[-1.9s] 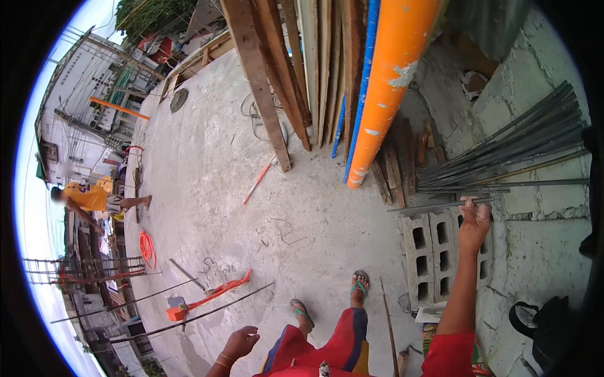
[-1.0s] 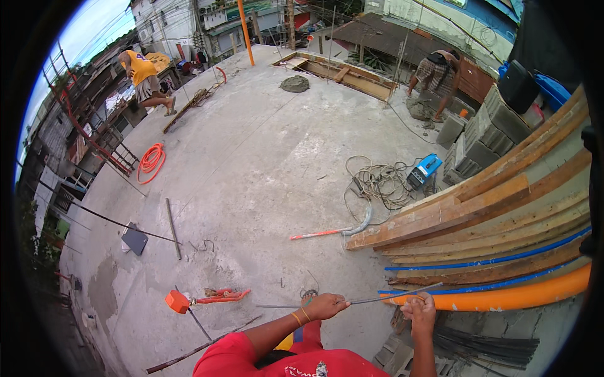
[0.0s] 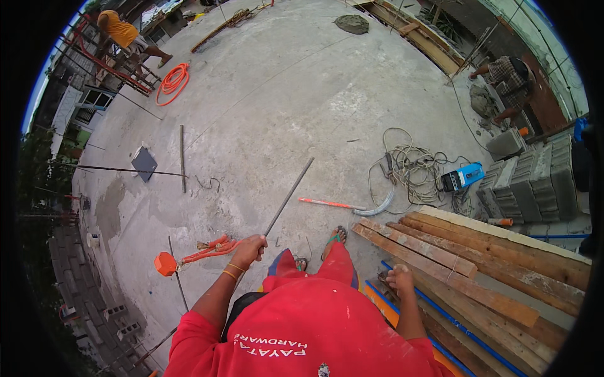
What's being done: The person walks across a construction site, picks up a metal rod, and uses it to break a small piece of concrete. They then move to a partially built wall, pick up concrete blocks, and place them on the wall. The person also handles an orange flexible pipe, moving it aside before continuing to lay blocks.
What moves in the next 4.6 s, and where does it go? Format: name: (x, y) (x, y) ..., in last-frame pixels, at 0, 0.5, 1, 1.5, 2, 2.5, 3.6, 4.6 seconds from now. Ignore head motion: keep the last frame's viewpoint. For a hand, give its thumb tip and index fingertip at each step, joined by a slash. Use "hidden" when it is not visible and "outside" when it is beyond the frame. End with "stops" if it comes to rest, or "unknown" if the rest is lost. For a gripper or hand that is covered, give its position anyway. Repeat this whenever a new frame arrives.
thin gray steel rod: (264, 236) (244, 225) (252, 157) (276, 100) (358, 74) (399, 67) (380, 48) (440, 44)
left hand: (261, 236)/(264, 247) (239, 231)/(241, 243) (253, 167)/(249, 175) (268, 99)/(262, 107) (353, 71)/(343, 72) (400, 67)/(390, 63) (384, 51)/(378, 52) (443, 46)/(436, 43)
right hand: (395, 267)/(393, 268) (395, 265)/(393, 271) (376, 225)/(378, 228) (369, 191)/(367, 197) (400, 189)/(394, 193) (331, 176)/(327, 174) (330, 111)/(327, 115) (481, 117)/(478, 119)

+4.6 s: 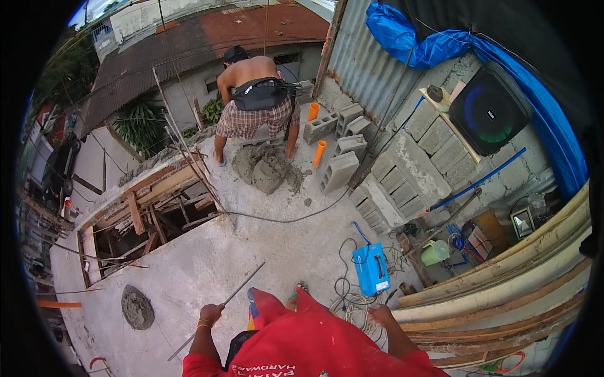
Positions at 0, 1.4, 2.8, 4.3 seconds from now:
thin gray steel rod: (219, 308) (327, 278) (358, 268) (378, 281)
rusty rebar bender with cross-pin head: (451, 217) (419, 161) (405, 129) (365, 144)
left hand: (224, 304)/(219, 316) (335, 291)/(339, 300) (358, 268)/(366, 277) (372, 274)/(381, 279)
right hand: (367, 309)/(368, 313) (392, 144)/(394, 143) (380, 132)/(388, 129) (366, 144)/(364, 139)

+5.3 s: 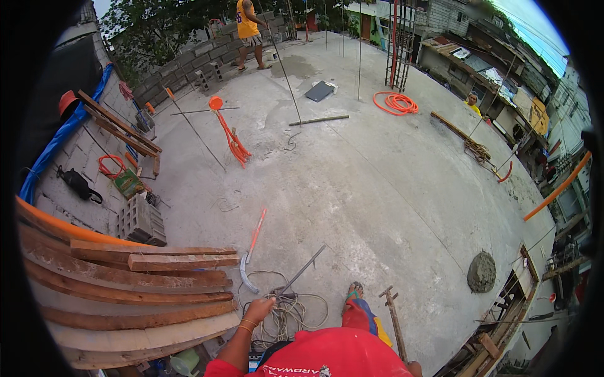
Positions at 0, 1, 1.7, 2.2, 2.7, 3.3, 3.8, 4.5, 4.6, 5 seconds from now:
thin gray steel rod: (280, 292) (246, 190) (266, 165) (265, 158) (283, 156) (281, 160) (258, 170) (266, 175) stops
rusty rebar bender with cross-pin head: (398, 337) (310, 141) (276, 118) (274, 124) (302, 141) (293, 149) stops
gray metal pipe: (319, 120) (319, 120) (319, 120) (319, 120) (319, 120) (319, 120) (314, 124) (335, 108) (339, 109) (313, 120)
left hand: (274, 301)/(272, 310) (240, 181)/(243, 190) (260, 162)/(262, 165) (258, 149)/(263, 152) (277, 147)/(279, 149) (275, 151)/(274, 152) (255, 161)/(255, 164) (266, 165)/(263, 169) (267, 165)/(264, 167) (272, 158)/(269, 161)
right hand: (398, 361)/(403, 366) (317, 142)/(327, 143) (270, 123)/(271, 124) (274, 127)/(272, 127) (311, 136)/(309, 135) (311, 134)/(309, 132) (317, 122)/(315, 120) (333, 109)/(332, 107) (338, 110)/(336, 108) (311, 121)/(310, 120)

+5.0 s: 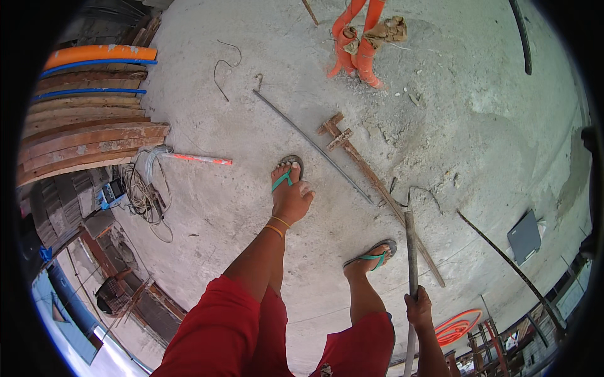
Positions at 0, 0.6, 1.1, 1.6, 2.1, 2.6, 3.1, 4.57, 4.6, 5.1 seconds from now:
thin gray steel rod: (313, 144) (313, 144) (313, 144) (313, 144) (313, 144) (313, 144) (311, 143) (251, 163) (251, 163) (293, 129)
rusty rebar bender with cross-pin head: (388, 198) (388, 198) (388, 198) (381, 182) (381, 192) (374, 186) (372, 193) stops
gray metal pipe: (413, 297) (365, 221) (368, 147) (380, 145) (373, 139) (368, 139) (373, 146) (256, 27) (253, 22) outside
left hand: (311, 189)/(306, 177) (318, 218)/(314, 220) (367, 160)/(351, 165) (371, 160)/(359, 164) (366, 154)/(368, 160) (353, 155)/(349, 166) (326, 153)/(320, 157) (248, 223)/(249, 218) (246, 223)/(247, 218) (337, 165)/(329, 171)
right hand: (407, 298)/(414, 294) (354, 203)/(350, 218) (358, 149)/(363, 155) (375, 156)/(378, 158) (372, 152)/(375, 156) (369, 157)/(374, 160) (369, 157)/(373, 161) (241, 62)/(249, 57) (237, 58)/(245, 54) (160, 3)/(174, 2)

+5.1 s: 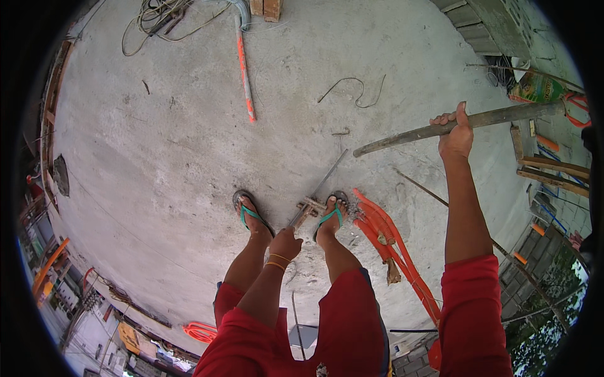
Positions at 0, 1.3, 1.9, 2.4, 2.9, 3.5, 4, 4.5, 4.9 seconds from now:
thin gray steel rod: (313, 196) (318, 197) (314, 202) (301, 212) stops
gray metal pipe: (455, 125) (403, 102) (376, 129) (366, 135) (370, 133) (380, 141) (375, 138) (376, 138) (385, 156)
left hand: (301, 240)/(291, 231) (306, 225)/(299, 220) (306, 225)/(299, 221) (287, 236)/(279, 222) (312, 269)/(306, 252) (283, 283)/(278, 266) (291, 281)/(286, 268) (290, 280)/(284, 265) (285, 286)/(279, 272)
right hand: (464, 101)/(455, 117) (408, 68)/(415, 76) (378, 108)/(379, 111) (367, 123)/(370, 124) (370, 116)/(371, 118) (381, 118)/(384, 120) (376, 119)/(379, 124) (376, 118)/(378, 125) (374, 146)/(379, 151)

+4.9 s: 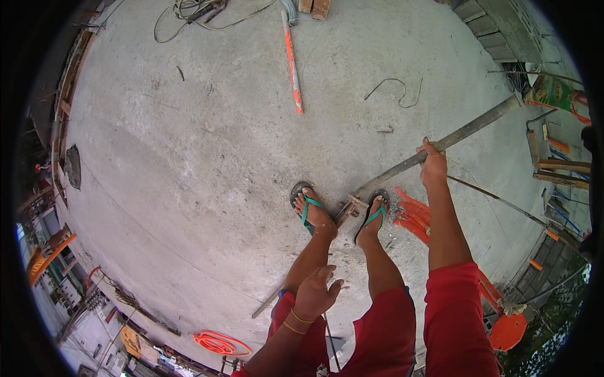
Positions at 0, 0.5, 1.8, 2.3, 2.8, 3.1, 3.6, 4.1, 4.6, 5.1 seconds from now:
thin gray steel rod: (343, 209) hidden (364, 243) (339, 246) (341, 232) (341, 232) (359, 239) (349, 247) (398, 244) (398, 244)
gray metal pipe: (434, 149) (430, 138) (467, 305) (384, 330) (427, 326) (447, 320) (425, 301) (375, 309) hidden (569, 256)
left hand: (340, 282)/(334, 267) (425, 159)/(417, 147) (465, 351)/(472, 323) outside/(400, 369) (270, 280)/(269, 265) (348, 309)/(350, 308) (428, 294)/(430, 295) (387, 314)/(380, 323) (232, 299)/(219, 293) (298, 316)/(290, 300)
right hand: (424, 139)/(428, 144) (413, 137)/(419, 140) (471, 351)/(473, 321) outside/(392, 363) (447, 349)/(435, 338) (440, 346)/(437, 345) (428, 355)/(432, 361) (354, 372)/outside unknown

